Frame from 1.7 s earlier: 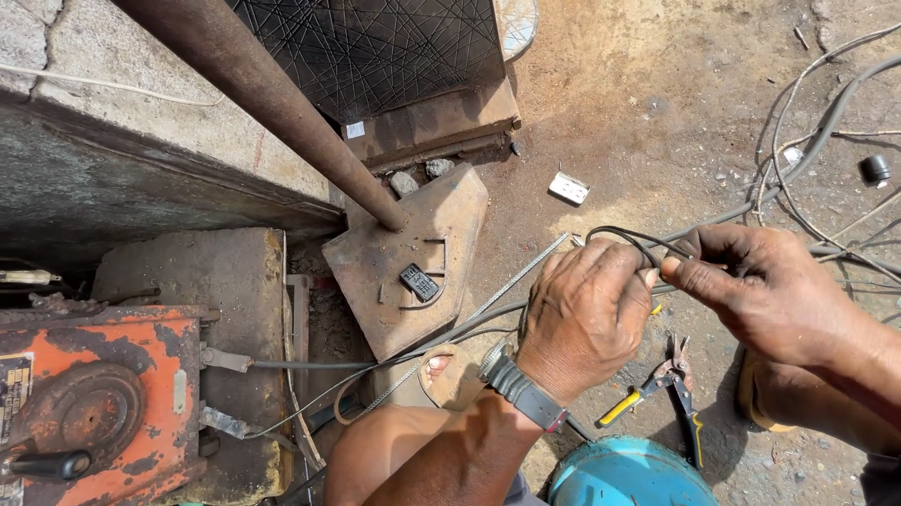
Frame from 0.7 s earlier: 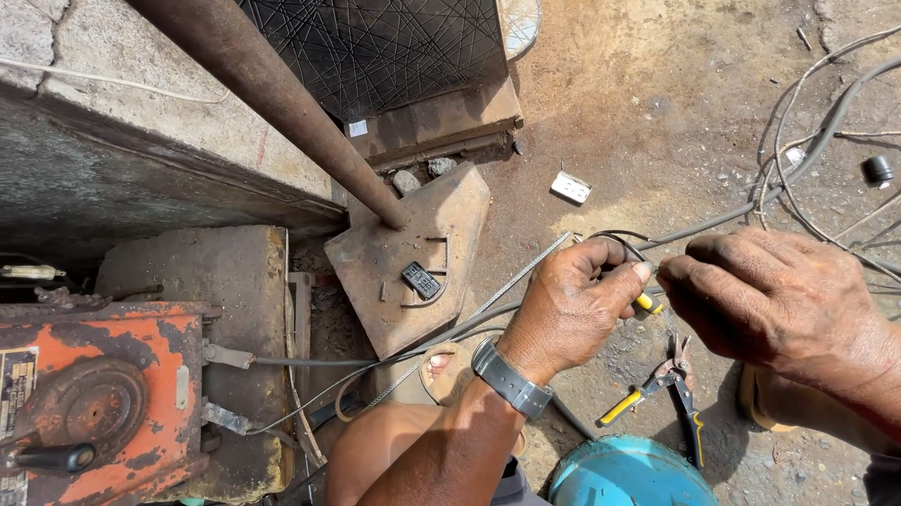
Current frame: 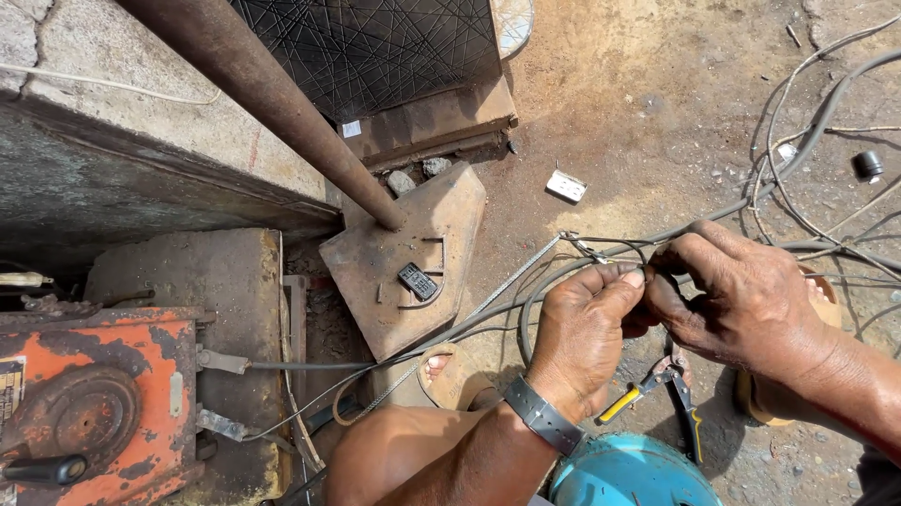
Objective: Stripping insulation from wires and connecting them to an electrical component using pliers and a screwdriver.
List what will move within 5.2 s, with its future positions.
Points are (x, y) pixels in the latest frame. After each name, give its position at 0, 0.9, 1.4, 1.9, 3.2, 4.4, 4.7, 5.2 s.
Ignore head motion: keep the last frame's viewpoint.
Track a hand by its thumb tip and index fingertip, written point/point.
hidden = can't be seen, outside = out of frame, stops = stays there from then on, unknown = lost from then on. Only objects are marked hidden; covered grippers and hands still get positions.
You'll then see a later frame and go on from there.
thin black wires with brass terminals: (641, 259) (645, 228) (648, 229) (648, 233) (662, 241) (677, 264) (679, 272) (682, 275)
left hand: (634, 282)/(645, 284) (635, 255)/(645, 241) (636, 266)/(649, 251) (634, 262)/(648, 252) (650, 288)/(660, 259) (686, 288)/(661, 252) (686, 286)/(670, 261) (696, 296)/(672, 270)
right hand: (659, 281)/(671, 268) (696, 258)/(682, 224) (666, 251)/(675, 243) (671, 267)/(672, 234) (692, 242)/(692, 266) (688, 266)/(678, 267) (698, 272)/(681, 273) (702, 290)/(689, 282)

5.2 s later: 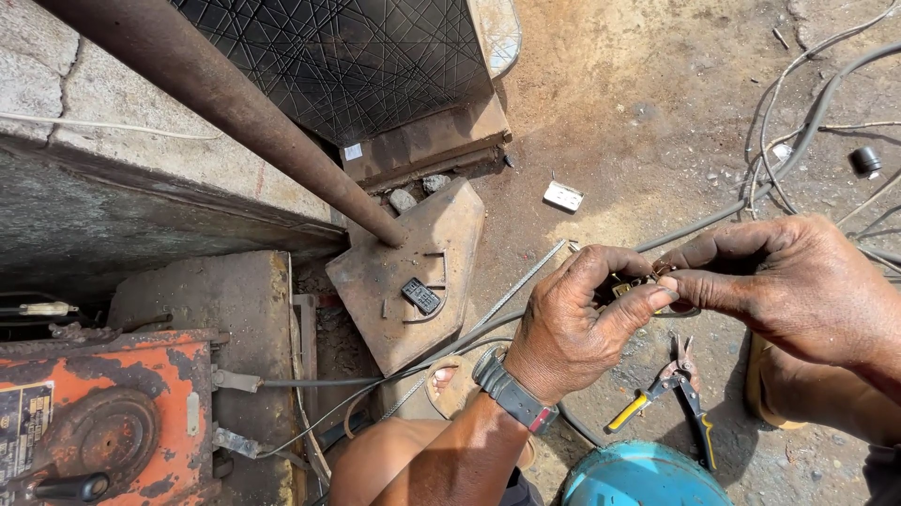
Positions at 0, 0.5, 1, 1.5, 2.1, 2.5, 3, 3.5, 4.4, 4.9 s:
thin black wires with brass terminals: (657, 280) (657, 289) (656, 283) (649, 294) (637, 294) (643, 288) (651, 303) (651, 313) (636, 311) (643, 307)
left hand: (665, 299)/(643, 275) (637, 288)/(641, 276) (640, 286)/(638, 281) (634, 296)/(634, 293) (618, 294)/(618, 299) (619, 307)/(627, 253) (631, 308)/(635, 291) (630, 320)/(644, 327) (615, 315)/(628, 321) (613, 312)/(616, 318)
right hand: (681, 293)/(670, 286) (680, 294)/(662, 285) (671, 306)/(649, 272) (673, 307)/(672, 302) (657, 323)/(654, 304) (658, 289)/(650, 305) (665, 298)/(657, 313) (690, 336)/(662, 307) (657, 319)/(652, 321) (669, 298)/(647, 293)

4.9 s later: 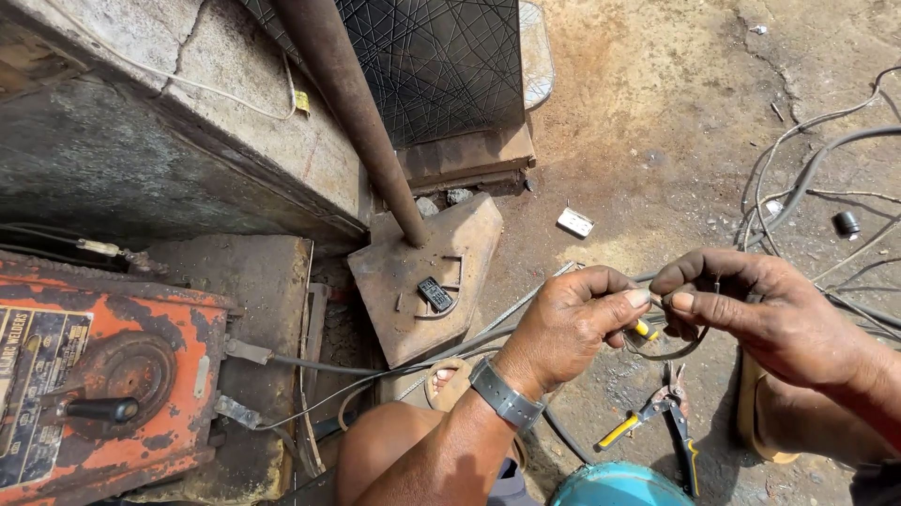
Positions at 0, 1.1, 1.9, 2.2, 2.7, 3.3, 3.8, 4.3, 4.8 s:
thin black wires with brass terminals: (662, 306) (664, 313) (669, 304) (670, 305) (672, 305) (671, 331) (629, 343) (625, 361) (582, 344)
left hand: (638, 303)/(639, 312) (643, 313)/(646, 320) (641, 309)/(668, 326) (651, 305)/(667, 319) (655, 304)/(641, 316) (657, 342)/(636, 340) (604, 410)/(579, 353) outside/(481, 479) (561, 399)/(556, 381)
right hand: (683, 302)/(662, 298) (683, 333)/(693, 321) (723, 322)/(688, 292) (715, 322)/(687, 297) (694, 314)/(690, 316) (689, 327)/(682, 331) (641, 346)/(632, 343) (620, 333)/(616, 333) (586, 320)/(579, 335)

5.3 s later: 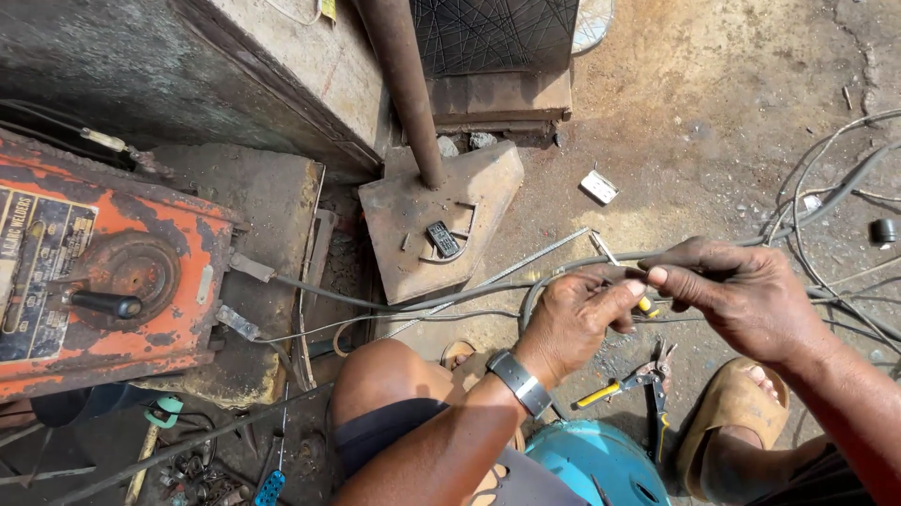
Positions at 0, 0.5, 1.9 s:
thin black wires with brass terminals: (641, 273) (640, 280) (634, 302)
left hand: (635, 298)/(638, 294) (631, 284)/(616, 300) (626, 305)/(599, 318)
right hand: (655, 285)/(645, 277) (688, 270)/(695, 315) (684, 331)/(688, 321)

